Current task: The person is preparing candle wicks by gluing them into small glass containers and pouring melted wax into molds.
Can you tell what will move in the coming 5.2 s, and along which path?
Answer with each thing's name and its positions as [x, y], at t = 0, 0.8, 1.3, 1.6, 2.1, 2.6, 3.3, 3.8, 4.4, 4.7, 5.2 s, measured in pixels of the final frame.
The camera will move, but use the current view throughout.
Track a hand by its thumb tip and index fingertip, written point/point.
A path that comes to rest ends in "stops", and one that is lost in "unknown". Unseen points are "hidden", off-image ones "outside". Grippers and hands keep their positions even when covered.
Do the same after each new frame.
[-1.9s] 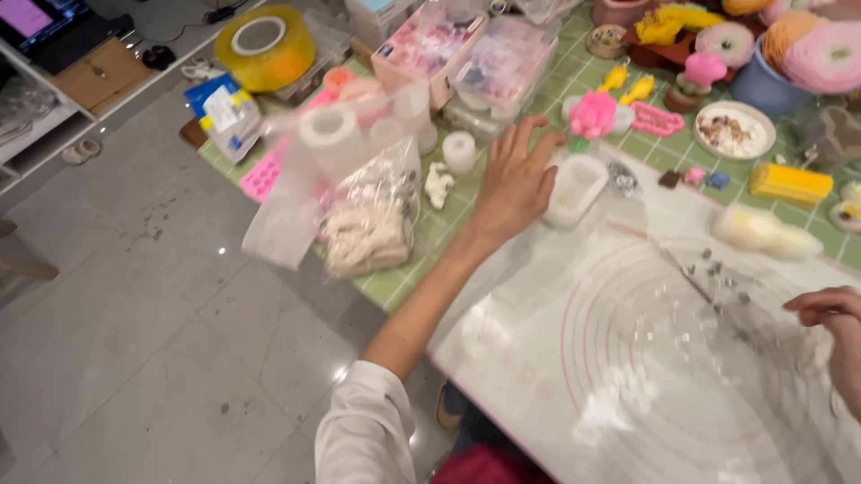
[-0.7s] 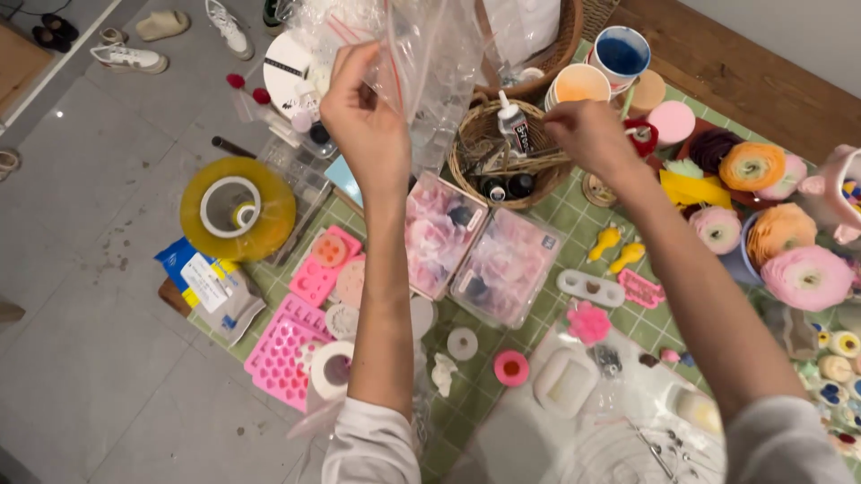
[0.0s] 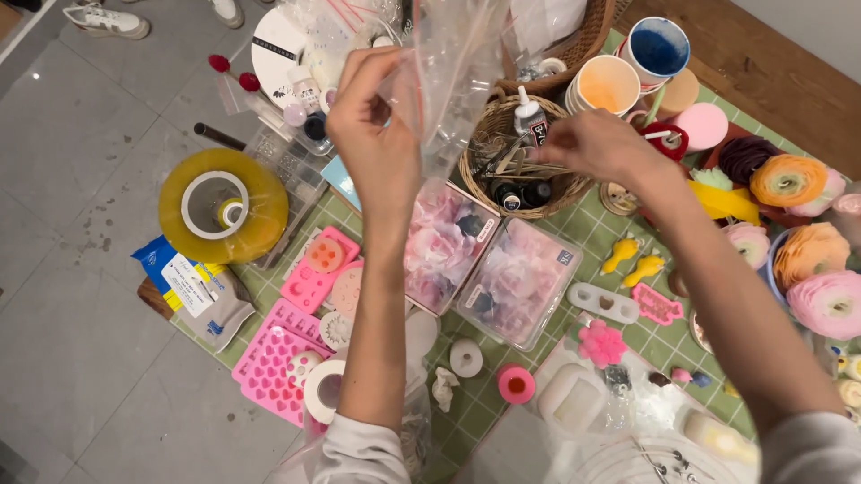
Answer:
clear zip bag with red seal: [455, 70] [427, 80] [444, 82] [448, 81] [457, 80] [477, 78] [480, 79] [483, 73] [493, 67] [497, 68] [503, 71]
glue bottle with white nozzle: [530, 121] [530, 121] [530, 121] [517, 113] [512, 112] [512, 116] [519, 112] [540, 102] [562, 97] [552, 94] [555, 103]
bunch of thin wooden sticks: [538, 167] [530, 147] [541, 152] [617, 142] [621, 148] [621, 147] [613, 160] [614, 169] [611, 177] [623, 159] [627, 165]
left hand: [410, 73]/[411, 48] [391, 65]/[388, 49] [406, 63]/[408, 54] [407, 70]/[405, 54] [411, 81]/[410, 62] [432, 78]/[431, 70] [436, 86]/[438, 76] [439, 85]/[440, 76] [449, 89]/[451, 83] [456, 94]/[456, 81] [464, 97]/[463, 91]
right hand: [534, 148]/[553, 142] [566, 161]/[567, 139] [547, 120]/[538, 114] [543, 150]/[548, 150] [531, 157]/[506, 138] [535, 149]/[511, 143] [529, 148]/[530, 152] [532, 149]/[540, 154] [552, 146]/[555, 147] [530, 138]/[543, 139] [529, 143]/[536, 141]

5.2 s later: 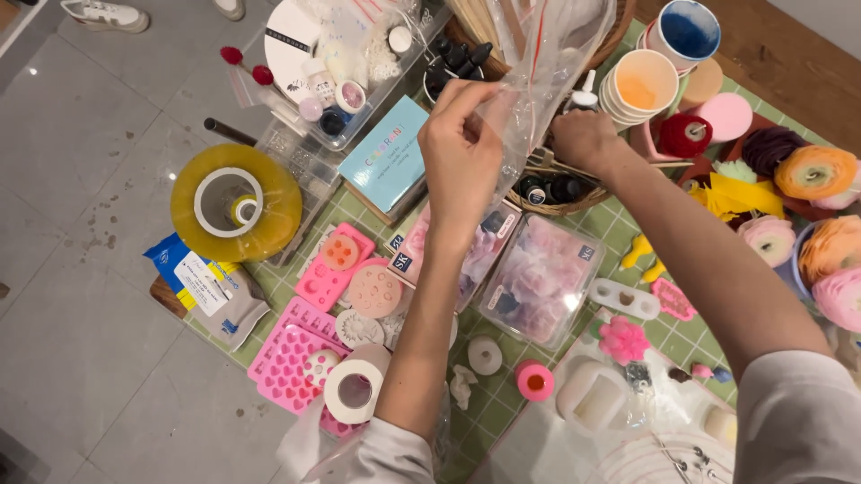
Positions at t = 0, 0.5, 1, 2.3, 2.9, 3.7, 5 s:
clear zip bag with red seal: [549, 70] [548, 64] [541, 65] [546, 59] [569, 69] [570, 76] hidden
bunch of thin wooden sticks: [657, 165] [647, 170] [644, 163] [660, 143] [671, 151] [601, 150] hidden
left hand: [506, 96]/[504, 89] [507, 99]/[504, 90] [504, 100]/[501, 91] [503, 105]/[503, 91] [515, 106]/[516, 94] [535, 124]/[530, 97] outside
right hand: [555, 140]/[561, 138] [560, 132]/[561, 128] [564, 133]/[562, 118] [541, 132]/[535, 119] [555, 146]/[541, 124] [603, 129]/[634, 116] outside

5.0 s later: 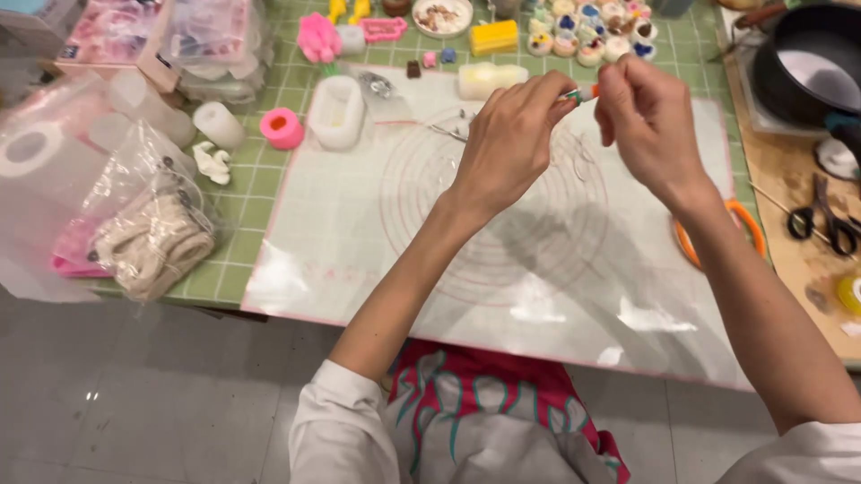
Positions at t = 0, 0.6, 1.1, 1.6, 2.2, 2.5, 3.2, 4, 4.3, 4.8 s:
small green and white glue tube: [572, 97] [548, 120] [515, 91] [432, 59] [416, 58] [428, 58] [477, 70] [490, 110] stops
orange glue cap: [595, 91] [564, 82] [547, 78] [554, 141] [551, 154] stops
short wick with metal tab: hidden hidden hidden hidden [495, 101] [501, 98] [555, 105] [530, 137] [519, 140] [513, 137]
left hand: [567, 104]/[567, 93] [561, 130]/[543, 128] [521, 83]/[519, 109] [426, 48]/[435, 63] [415, 54]/[427, 50] [425, 52]/[439, 47] [477, 64]/[492, 68] [505, 115]/[479, 115] [506, 123]/[488, 123] [503, 120]/[480, 123]
right hand: [600, 78]/[599, 105] [575, 99]/[573, 128] [544, 99]/[541, 91] [556, 160]/[558, 152] [511, 92]/[516, 85] [500, 98]/[505, 95] [565, 112]/[558, 115] [537, 133]/[537, 138] [525, 136]/[529, 138] [521, 138]/[521, 135]

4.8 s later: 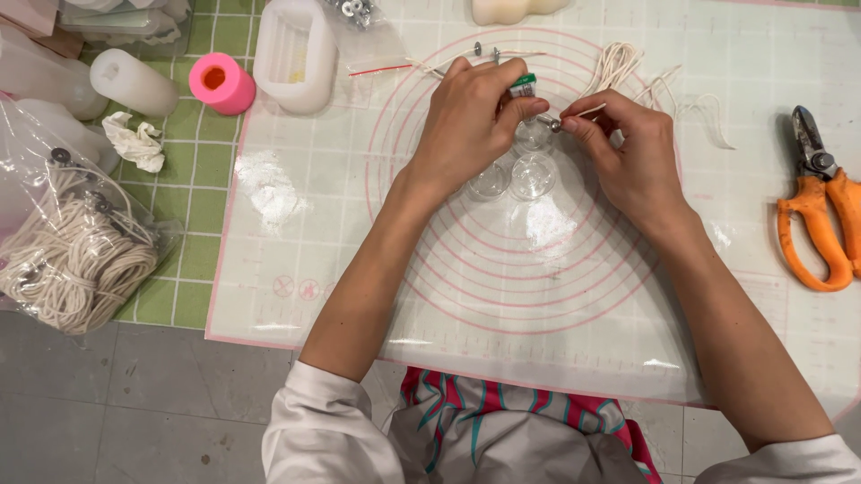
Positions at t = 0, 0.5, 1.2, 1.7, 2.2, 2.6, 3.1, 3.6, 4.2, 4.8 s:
small green and white glue tube: [526, 93] [480, 53] [472, 45] [467, 42] [463, 41] [444, 28] [429, 15] [424, 17] stops
short wick with metal tab: [557, 125] [543, 134] [532, 139] [535, 141] [535, 137] [532, 138] hidden hidden hidden [541, 139]
left hand: [542, 100]/[508, 106] [502, 48]/[488, 65] [492, 32]/[482, 57] [487, 27]/[475, 54] [483, 25]/[469, 56] [445, 10]/[458, 40] [408, 5]/[429, 23] [404, 3]/[424, 24] stops
right hand: [568, 122]/[568, 116] [550, 131]/[553, 124] [542, 144]/[544, 132] [545, 143]/[543, 136] [543, 145]/[539, 142] [543, 140]/[543, 139] [546, 138]/[543, 137] [550, 138]/[545, 138] [551, 141]/[549, 144] [541, 142]/[546, 127]

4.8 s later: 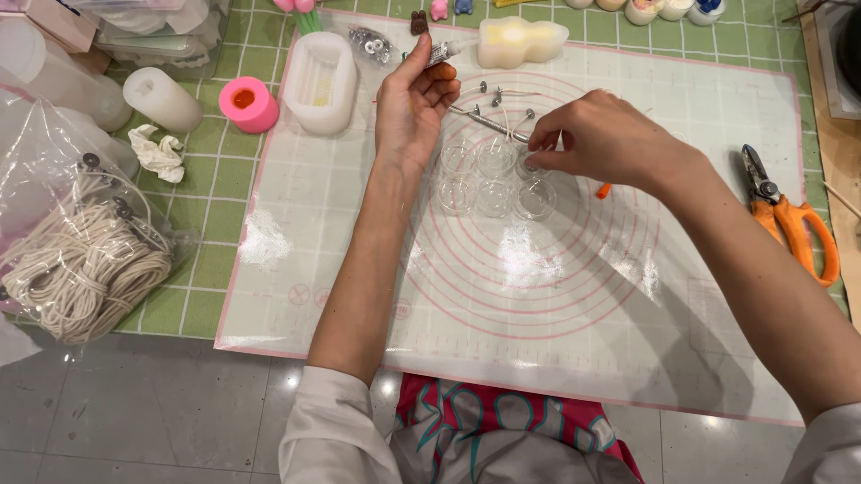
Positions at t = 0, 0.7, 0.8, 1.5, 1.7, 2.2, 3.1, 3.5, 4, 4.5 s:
small green and white glue tube: [433, 54] [426, 53] [425, 52] [464, 56] [503, 68] [552, 102] [542, 169] [543, 173] [513, 139] [478, 116]
short wick with metal tab: [529, 114] [525, 116] [532, 112] [566, 81] [592, 89] [574, 185] [566, 202] [563, 202] [550, 201] [540, 206]
left hand: [420, 42]/[433, 59] [416, 41]/[429, 58] [414, 40]/[429, 58] [466, 49]/[479, 54] [514, 64]/[519, 67] [570, 100]/[566, 105] [557, 178]/[529, 175] [555, 183]/[528, 179] [534, 140]/[524, 141] [486, 100]/[487, 128]
right hand: [536, 164]/[538, 153] [539, 122]/[528, 116] [544, 118]/[537, 110] [579, 85]/[565, 87] [602, 93]/[591, 101] [591, 186]/[579, 187] [575, 205]/[568, 200] [573, 203]/[569, 198] [559, 204]/[555, 194] [555, 206]/[541, 202]

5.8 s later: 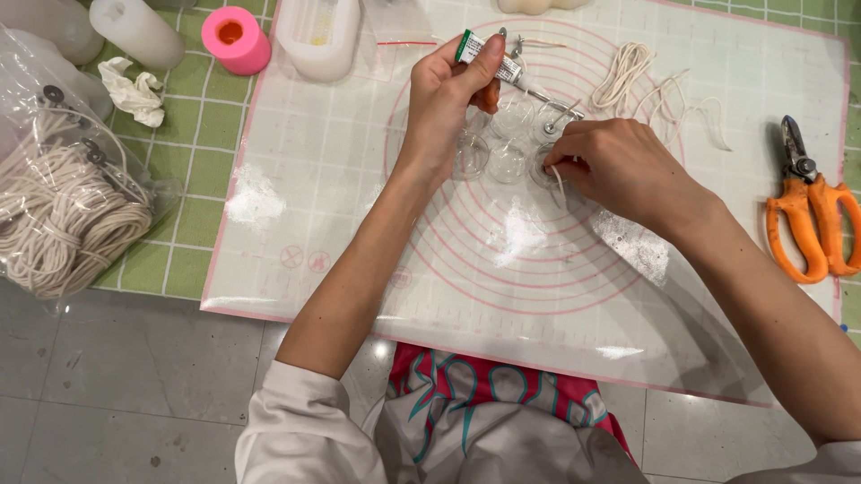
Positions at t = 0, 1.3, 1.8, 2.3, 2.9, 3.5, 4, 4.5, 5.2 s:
small green and white glue tube: [488, 58] [485, 58] [448, 36] [431, 29] [431, 31] [447, 32] [478, 56] [498, 69] [497, 70]
short wick with metal tab: [516, 48] [516, 48] [516, 48] [518, 57] [523, 50] [539, 49] [550, 66] [534, 99] [522, 106]
left hand: [498, 40]/[496, 77] [491, 38]/[493, 75] [435, 15]/[449, 44] [417, 13]/[430, 44] [418, 15]/[431, 43] [449, 12]/[455, 44] [494, 42]/[478, 72] [518, 72]/[489, 77] [514, 72]/[487, 81]
right hand: [560, 170]/[552, 164] [564, 169]/[550, 156] [608, 82]/[604, 68] [537, 66]/[518, 63] [539, 55]/[535, 40] [549, 46]/[550, 44] [567, 66]/[555, 62] [545, 99]/[540, 94] [535, 107]/[537, 97]

